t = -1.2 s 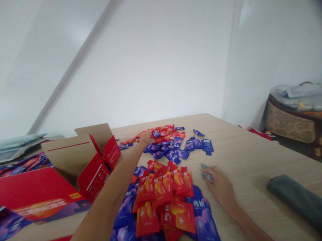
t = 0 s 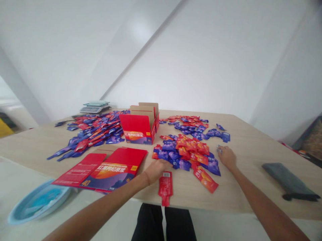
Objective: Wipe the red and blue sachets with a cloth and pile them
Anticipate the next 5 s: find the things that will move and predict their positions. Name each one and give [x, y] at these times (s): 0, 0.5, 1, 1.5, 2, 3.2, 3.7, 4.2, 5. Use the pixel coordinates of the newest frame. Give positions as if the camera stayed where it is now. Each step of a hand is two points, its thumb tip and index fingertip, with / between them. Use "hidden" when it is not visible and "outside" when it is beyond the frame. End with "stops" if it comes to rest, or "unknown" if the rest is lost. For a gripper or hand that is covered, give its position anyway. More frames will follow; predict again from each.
small grey cloth: [220, 149] [221, 149] [214, 145] [166, 175] [164, 180] [160, 180] [173, 173] [159, 179] [232, 169]
left hand: [166, 171]/[173, 171] [169, 207]/[173, 201] [160, 207]/[164, 203] [159, 206]/[164, 203] [159, 205]/[164, 204] [152, 205]/[157, 202] [152, 204]/[157, 202] [152, 204]/[157, 202] [165, 193]/[168, 185]
right hand: [220, 150]/[219, 148] [220, 150]/[220, 149] [210, 145]/[208, 141] [172, 181]/[167, 183] [172, 189]/[165, 188] [160, 182]/[155, 180] [175, 173]/[170, 171] [161, 187]/[159, 187] [232, 169]/[228, 167]

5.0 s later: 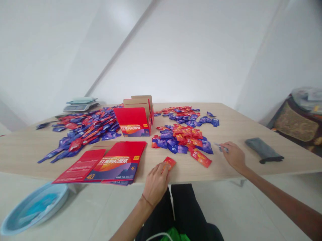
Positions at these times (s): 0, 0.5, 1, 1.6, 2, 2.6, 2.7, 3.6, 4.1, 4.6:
red sachet: [168, 165] [172, 165] [171, 167] [174, 170] [177, 139] [177, 121] [175, 120] [178, 121] hidden hidden
left hand: [168, 174]/[170, 167] [181, 183]/[182, 175] [175, 185]/[177, 179] [175, 177]/[176, 178] [176, 138]/[174, 143] [177, 122]/[177, 124] [175, 121]/[174, 122] [177, 125]/[178, 126] [178, 146]/[179, 139] [170, 169]/[178, 162]
right hand: [222, 147]/[219, 146] [229, 152]/[226, 150] stops

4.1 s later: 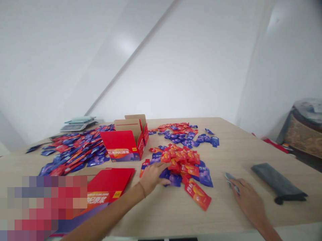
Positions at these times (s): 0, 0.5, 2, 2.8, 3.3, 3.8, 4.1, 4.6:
left hand: [169, 179]/[171, 169] [158, 213]/[169, 202] [159, 212]/[169, 201] [171, 146]/[170, 143] [166, 138]/[167, 138] [156, 165]/[160, 158] [162, 202]/[171, 196] [167, 221]/[178, 209]

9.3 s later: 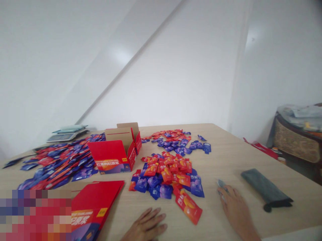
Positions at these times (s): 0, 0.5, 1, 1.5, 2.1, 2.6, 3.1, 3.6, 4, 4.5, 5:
left hand: [155, 239]/[167, 227] [155, 240]/[168, 228] [155, 239]/[168, 227] [156, 240]/[168, 227] outside/[167, 227] [155, 240]/[167, 227] [152, 240]/[167, 226] outside/[167, 227] [152, 240]/[168, 228] [167, 170]/[173, 167] [173, 150]/[173, 146]

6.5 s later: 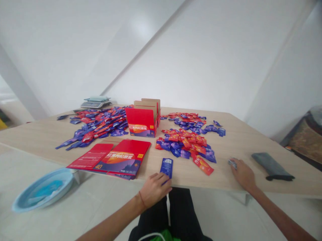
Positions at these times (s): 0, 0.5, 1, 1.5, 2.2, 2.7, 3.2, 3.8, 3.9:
small grey cloth: [233, 164] [170, 165] [169, 158] [162, 170] [183, 152] [170, 159] [163, 159] [160, 162] [164, 157]
left hand: [169, 184]/[170, 180] [164, 191]/[167, 189] [162, 187]/[166, 187] [163, 186]/[166, 187] [156, 178]/[158, 178] [158, 185]/[160, 185] stops
right hand: [232, 164]/[230, 161] [170, 167]/[166, 166] [170, 161]/[168, 162] [166, 176]/[162, 176] [180, 150]/[176, 149] [169, 158]/[165, 157] [163, 165]/[160, 166] [163, 169]/[159, 169] [165, 162]/[162, 163]

